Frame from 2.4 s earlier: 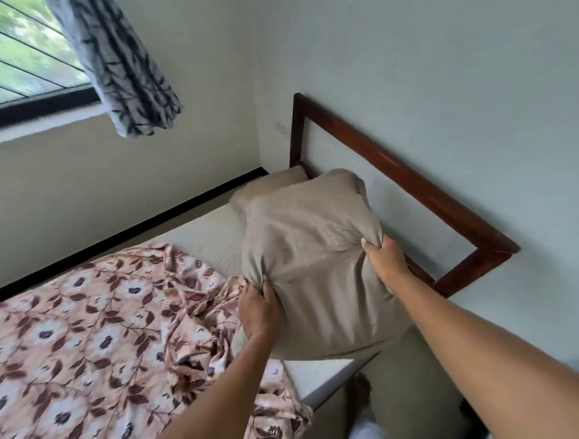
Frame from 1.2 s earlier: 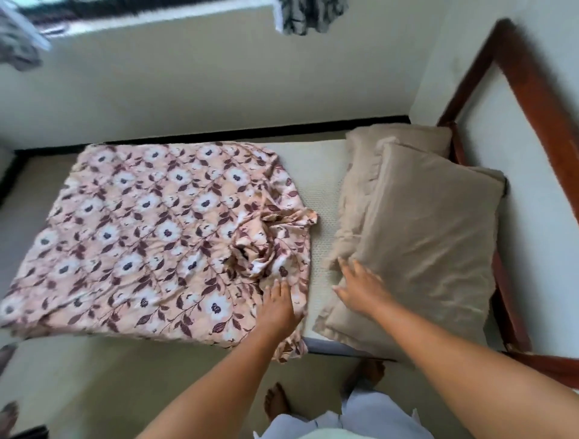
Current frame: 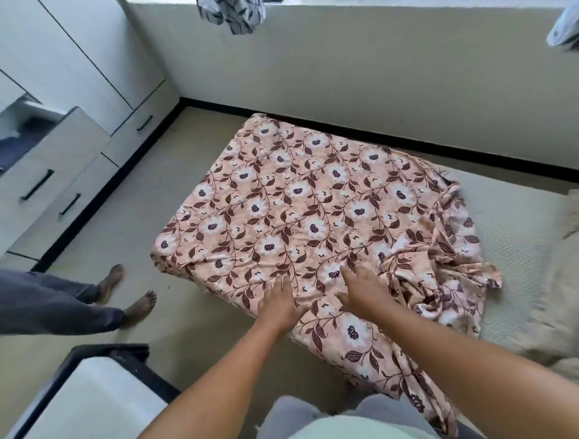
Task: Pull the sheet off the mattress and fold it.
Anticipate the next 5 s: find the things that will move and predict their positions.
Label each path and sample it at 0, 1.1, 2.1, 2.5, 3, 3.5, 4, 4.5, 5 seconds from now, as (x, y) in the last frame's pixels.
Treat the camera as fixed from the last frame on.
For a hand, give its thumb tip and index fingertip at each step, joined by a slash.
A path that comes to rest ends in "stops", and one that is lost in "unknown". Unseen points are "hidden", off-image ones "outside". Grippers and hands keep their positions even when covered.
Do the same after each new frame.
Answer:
pink floral bed sheet: (321, 235) (259, 206) (270, 188) (299, 208) (288, 194) (250, 166) (234, 153) (246, 157) (280, 200)
left hand: (310, 303)/(284, 273) (197, 262)/(193, 268) (230, 216)/(229, 218) (242, 216)/(245, 221) (214, 188)/(217, 193) (189, 184)/(190, 177) (185, 197)/(192, 194) (208, 149)/(212, 146) (222, 156)/(240, 167)
right hand: (336, 293)/(343, 263) (218, 252)/(229, 239) (232, 228)/(235, 219) (251, 218)/(244, 223) (236, 216)/(233, 219) (197, 166)/(209, 175) (208, 165)/(201, 168) (206, 198)/(201, 201) (259, 182)/(253, 187)

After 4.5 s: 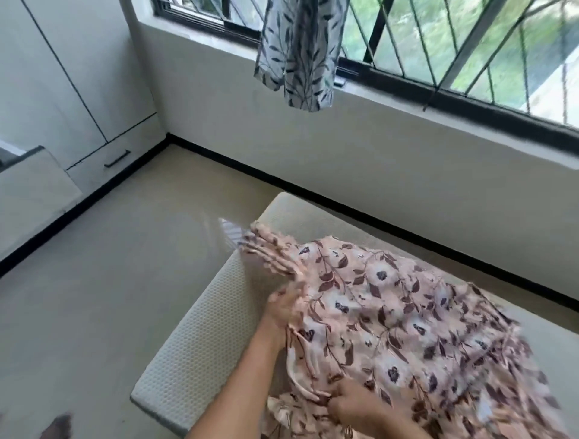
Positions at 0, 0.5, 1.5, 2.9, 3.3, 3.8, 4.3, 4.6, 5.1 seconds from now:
pink floral bed sheet: (394, 339) outside outside outside outside outside outside outside outside
left hand: (304, 293)/(308, 288) (396, 367)/(364, 339) outside outside (575, 408)/(574, 417) outside outside outside outside
right hand: (328, 409)/(320, 415) (423, 394)/(401, 391) outside outside outside outside outside outside outside

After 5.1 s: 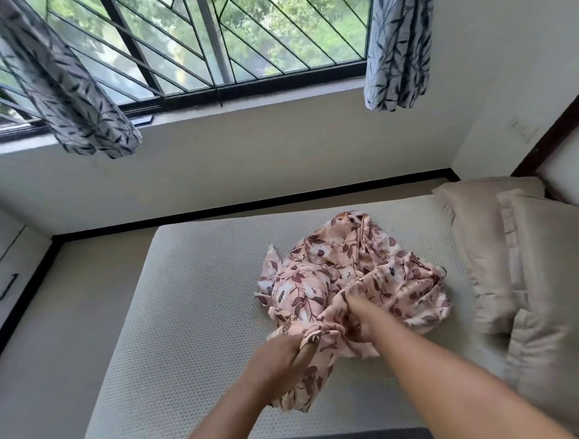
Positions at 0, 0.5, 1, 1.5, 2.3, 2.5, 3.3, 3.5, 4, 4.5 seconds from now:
pink floral bed sheet: (339, 290) (299, 303) (281, 279) (285, 291) (314, 289) (317, 273) (328, 278) (331, 280) (309, 299) (312, 292)
left hand: (319, 341)/(299, 359) (250, 342)/(253, 360) (245, 291)/(254, 285) (267, 314)/(271, 314) (265, 283)/(267, 276) (284, 275)/(303, 287) (327, 311)/(335, 309) (327, 335)/(335, 333) (249, 288)/(261, 303) (278, 296)/(284, 303)
right hand: (340, 295)/(339, 317) (359, 253)/(354, 252) (264, 282)/(269, 299) (277, 312)/(272, 313) (346, 285)/(343, 284) (289, 299)/(281, 289) (328, 278)/(337, 293) (329, 307)/(335, 310) (277, 263)/(265, 261) (280, 328)/(261, 331)

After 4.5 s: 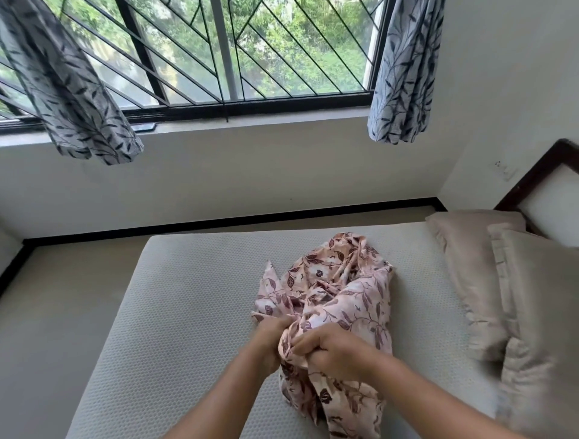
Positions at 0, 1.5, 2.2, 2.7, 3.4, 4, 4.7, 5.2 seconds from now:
pink floral bed sheet: (335, 317) (337, 325) (336, 322) (339, 319) (344, 319) (337, 322) (319, 323) (331, 356)
left hand: (296, 319)/(301, 326) (306, 318)/(314, 323) (315, 313)/(323, 314) (302, 282)/(295, 282) (320, 290)/(327, 291) (285, 286)/(297, 289) (292, 271)/(304, 276) (316, 292)/(325, 299)
right hand: (306, 354)/(286, 357) (306, 332)/(296, 333) (313, 287)/(314, 294) (338, 262)/(326, 267) (325, 300)/(314, 279) (311, 275)/(312, 286) (301, 281)/(300, 263) (332, 319)/(332, 284)

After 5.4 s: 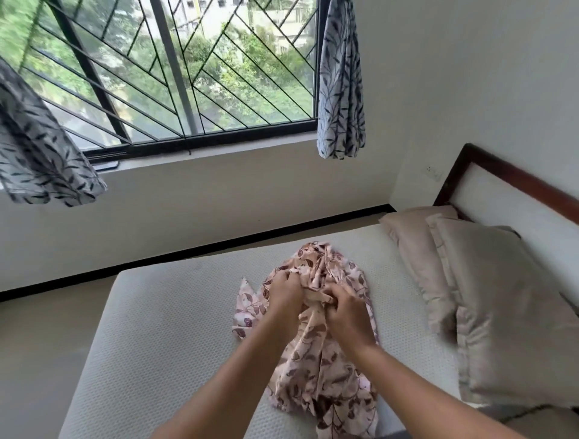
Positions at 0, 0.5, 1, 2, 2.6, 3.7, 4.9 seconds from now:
pink floral bed sheet: (317, 335) (349, 359) (346, 340) (274, 306) (305, 297) (305, 301) (299, 353)
left hand: (296, 282)/(306, 282) (339, 335)/(337, 336) (211, 245)/(211, 233) (285, 283)/(285, 286) (285, 262)/(284, 259) (183, 299)/(174, 304) (168, 339)/(159, 336)
right hand: (327, 296)/(319, 293) (386, 334)/(365, 329) (441, 330)/(434, 332) (283, 256)/(284, 245) (370, 248)/(358, 241) (431, 250)/(423, 266) (430, 337)/(428, 335)

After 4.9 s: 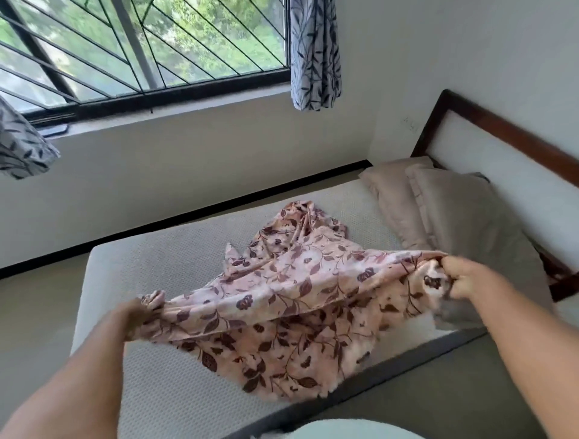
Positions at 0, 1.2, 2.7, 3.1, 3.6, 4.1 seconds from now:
pink floral bed sheet: (294, 303) (295, 248) (292, 253) (301, 259) (323, 295) (327, 322)
left hand: (159, 305)/(148, 304) (132, 243)/(134, 233) (128, 278)/(119, 269) (140, 282)/(135, 272) (186, 311)/(180, 320) (194, 327)/(188, 333)
right hand: (416, 276)/(414, 274) (431, 188)/(431, 182) (452, 239)/(451, 231) (453, 233)/(440, 229) (447, 285)/(442, 285) (436, 301)/(421, 297)

